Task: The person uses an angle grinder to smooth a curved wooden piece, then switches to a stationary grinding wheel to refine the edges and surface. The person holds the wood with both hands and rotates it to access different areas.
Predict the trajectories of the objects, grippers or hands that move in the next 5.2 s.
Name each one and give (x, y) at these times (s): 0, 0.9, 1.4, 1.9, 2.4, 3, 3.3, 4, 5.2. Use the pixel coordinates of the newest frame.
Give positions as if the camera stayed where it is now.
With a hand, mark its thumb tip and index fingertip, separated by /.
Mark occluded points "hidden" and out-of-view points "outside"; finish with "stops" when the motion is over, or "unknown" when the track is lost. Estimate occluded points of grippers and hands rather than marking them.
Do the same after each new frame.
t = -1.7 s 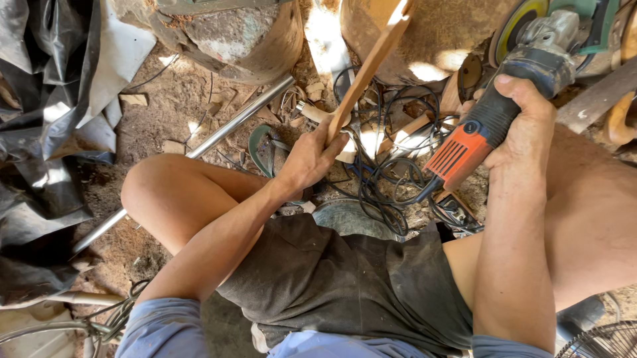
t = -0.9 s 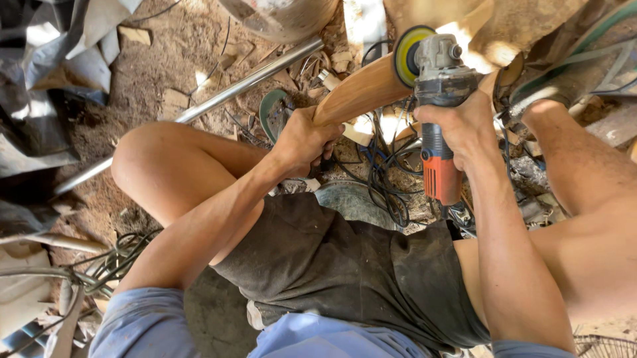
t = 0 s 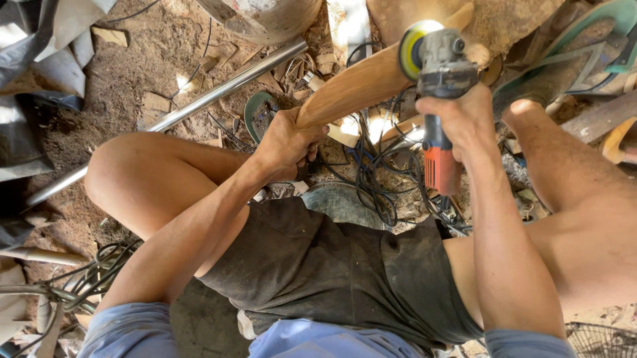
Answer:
orange and black angle grinder: (444, 104) (382, 132) (434, 110) (442, 98) (382, 132) (486, 92) (502, 105) (496, 110) (445, 116)
curved wooden piece: (386, 75) (386, 63) (378, 78) (384, 70) (393, 62) (397, 68) (412, 53) (404, 58) (391, 62)
left hand: (328, 129)/(324, 129) (325, 125)/(325, 126) (326, 129)/(322, 128) (324, 126)/(319, 127) (324, 127)/(324, 124) (339, 132)/(332, 138) (355, 123)/(362, 128) (346, 130)/(350, 126) (308, 78)/(337, 95)
right hand: (422, 110)/(428, 94) (363, 146)/(370, 121) (412, 118)/(419, 102) (418, 99)/(425, 88) (360, 147)/(370, 120) (463, 84)/(470, 85) (490, 84)/(495, 82) (486, 90)/(486, 86) (422, 116)/(431, 102)

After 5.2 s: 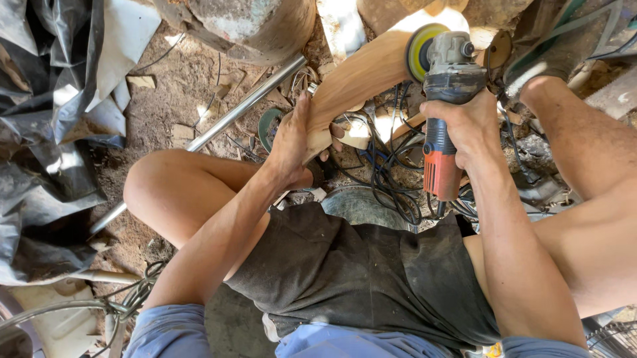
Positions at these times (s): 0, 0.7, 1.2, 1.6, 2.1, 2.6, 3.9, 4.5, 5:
orange and black angle grinder: (448, 107) (392, 133) (394, 132) (404, 122) (382, 143) (428, 106) (453, 110) (448, 112) (454, 112)
curved wooden piece: (383, 62) (387, 56) (389, 56) (393, 46) (383, 60) (369, 68) (395, 57) (389, 61) (389, 61)
left hand: (302, 89)/(335, 101) (308, 81)/(342, 102) (305, 86)/(338, 103) (308, 88)/(333, 95) (298, 86)/(332, 90) (301, 96)/(325, 124) (306, 102)/(328, 118) (319, 102)/(338, 112) (318, 112)/(340, 120)
right hand: (424, 110)/(433, 95) (373, 151)/(380, 132) (374, 152)/(380, 133) (380, 140)/(386, 116) (365, 159)/(372, 136) (405, 116)/(412, 98) (428, 112)/(439, 94) (424, 117)/(434, 102) (430, 108)/(440, 97)

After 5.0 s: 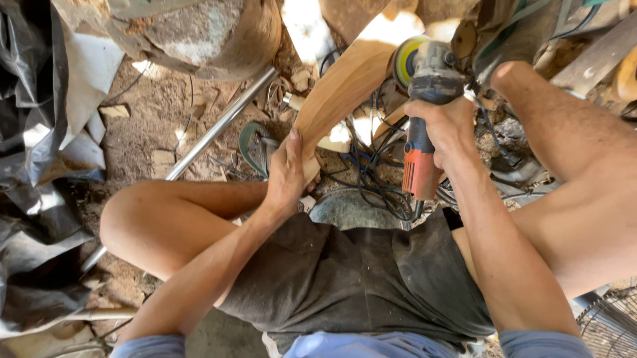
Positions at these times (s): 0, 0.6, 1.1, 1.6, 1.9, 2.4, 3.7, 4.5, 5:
orange and black angle grinder: (430, 109) (427, 108) (430, 107) (376, 130) (361, 141) (370, 124) (501, 78) (496, 56) (489, 17)
curved wooden piece: (356, 68) (368, 72) (358, 67) (344, 53) (332, 57) (343, 44) (405, 4) (405, 4) outside
left hand: (293, 126)/(318, 130) (331, 147)/(343, 151) (303, 132)/(338, 152) (279, 120)/(303, 112) (273, 112)/(306, 113) (272, 109)/(291, 101) (393, 79)/(373, 87) (466, 152)/(443, 97) (404, 47)/(402, 43)
right hand: (406, 108)/(415, 96) (403, 115)/(413, 101) (407, 110)/(419, 96) (355, 151)/(358, 131) (344, 162)/(345, 143) (346, 139)/(348, 120) (496, 60)/(491, 59) (490, 52)/(489, 48) (477, 17)/(471, 23)

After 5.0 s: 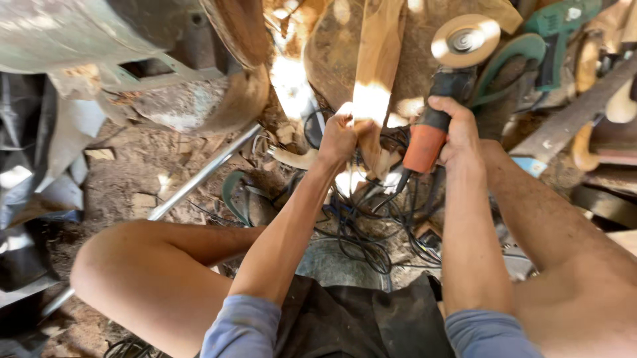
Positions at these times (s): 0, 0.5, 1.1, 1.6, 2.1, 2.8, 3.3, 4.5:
orange and black angle grinder: (444, 99) (402, 40) (391, 40) (390, 23) (335, 115) stops
curved wooden piece: (378, 65) (196, 83) (107, 187) (105, 188) (222, 50) (300, 108) (330, 102) (349, 259)
left hand: (374, 119)/(372, 115) (314, 140)/(317, 129) (225, 177)/(240, 160) (230, 195)/(237, 165) (282, 195)/(251, 108) (277, 172)/(307, 130) (312, 202)/(319, 142) (291, 304)/(317, 220)
right hand: (434, 100)/(430, 103) (400, 47)/(389, 53) (385, 69)/(392, 58) (403, 74)/(432, 41) (370, 122)/(349, 85) (359, 126)/(347, 88) (390, 94)/(376, 50) (361, 170)/(375, 152)

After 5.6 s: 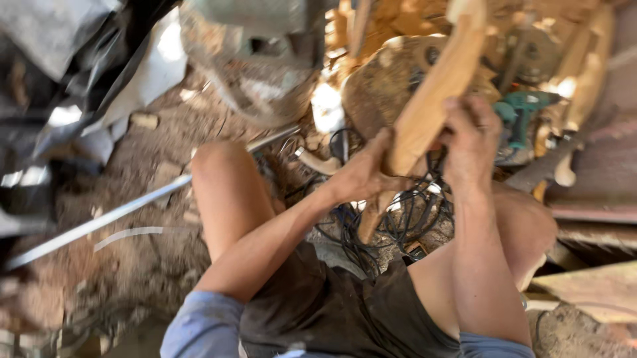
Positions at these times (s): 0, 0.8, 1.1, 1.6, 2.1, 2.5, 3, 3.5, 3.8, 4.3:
curved wooden piece: (430, 107) (429, 107) (446, 119) (493, 125) (456, 110) (419, 103) (402, 96) (395, 111) (379, 128) (385, 141)
left hand: (412, 189)/(395, 137) (416, 167)/(387, 117) (425, 179)/(425, 145) (454, 242)/(464, 188) (364, 135)/(356, 123) (282, 27)/(275, 42) (276, 27)/(266, 43) (343, 123)/(311, 108) (388, 163)/(379, 114) (406, 143)/(373, 117)
right hand: (450, 100)/(450, 103) (477, 76)/(447, 65) (491, 89)/(465, 89) (502, 116)/(470, 99) (505, 85)/(473, 85) (450, 82)/(445, 77) (413, 92)/(416, 109) (402, 108)/(406, 111) (401, 108)/(395, 114) (415, 92)/(405, 81)

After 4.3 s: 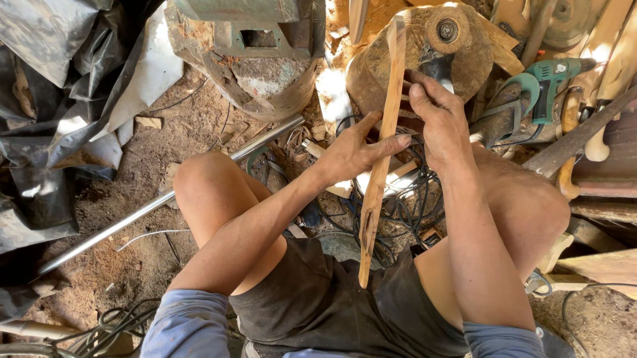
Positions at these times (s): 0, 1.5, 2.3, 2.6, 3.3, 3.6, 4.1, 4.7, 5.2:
curved wooden piece: (386, 139) (392, 121) (389, 144) (387, 139) (387, 147) (386, 146) (389, 132) (387, 145) (387, 150)
left hand: (408, 143)/(374, 111) (386, 148)/(374, 129) (384, 106)/(375, 105) (383, 95)/(380, 98) (379, 114)/(382, 122) (379, 111)/(381, 122) (380, 94)/(382, 99) (379, 113)/(376, 127) (378, 121)/(381, 130)
right hand: (415, 85)/(405, 71) (428, 73)/(426, 47) (386, 31)/(380, 27) (384, 25)/(380, 17) (382, 46)/(375, 42) (380, 43)/(373, 36) (384, 20)/(379, 10) (383, 43)/(375, 39) (382, 51)/(374, 48)

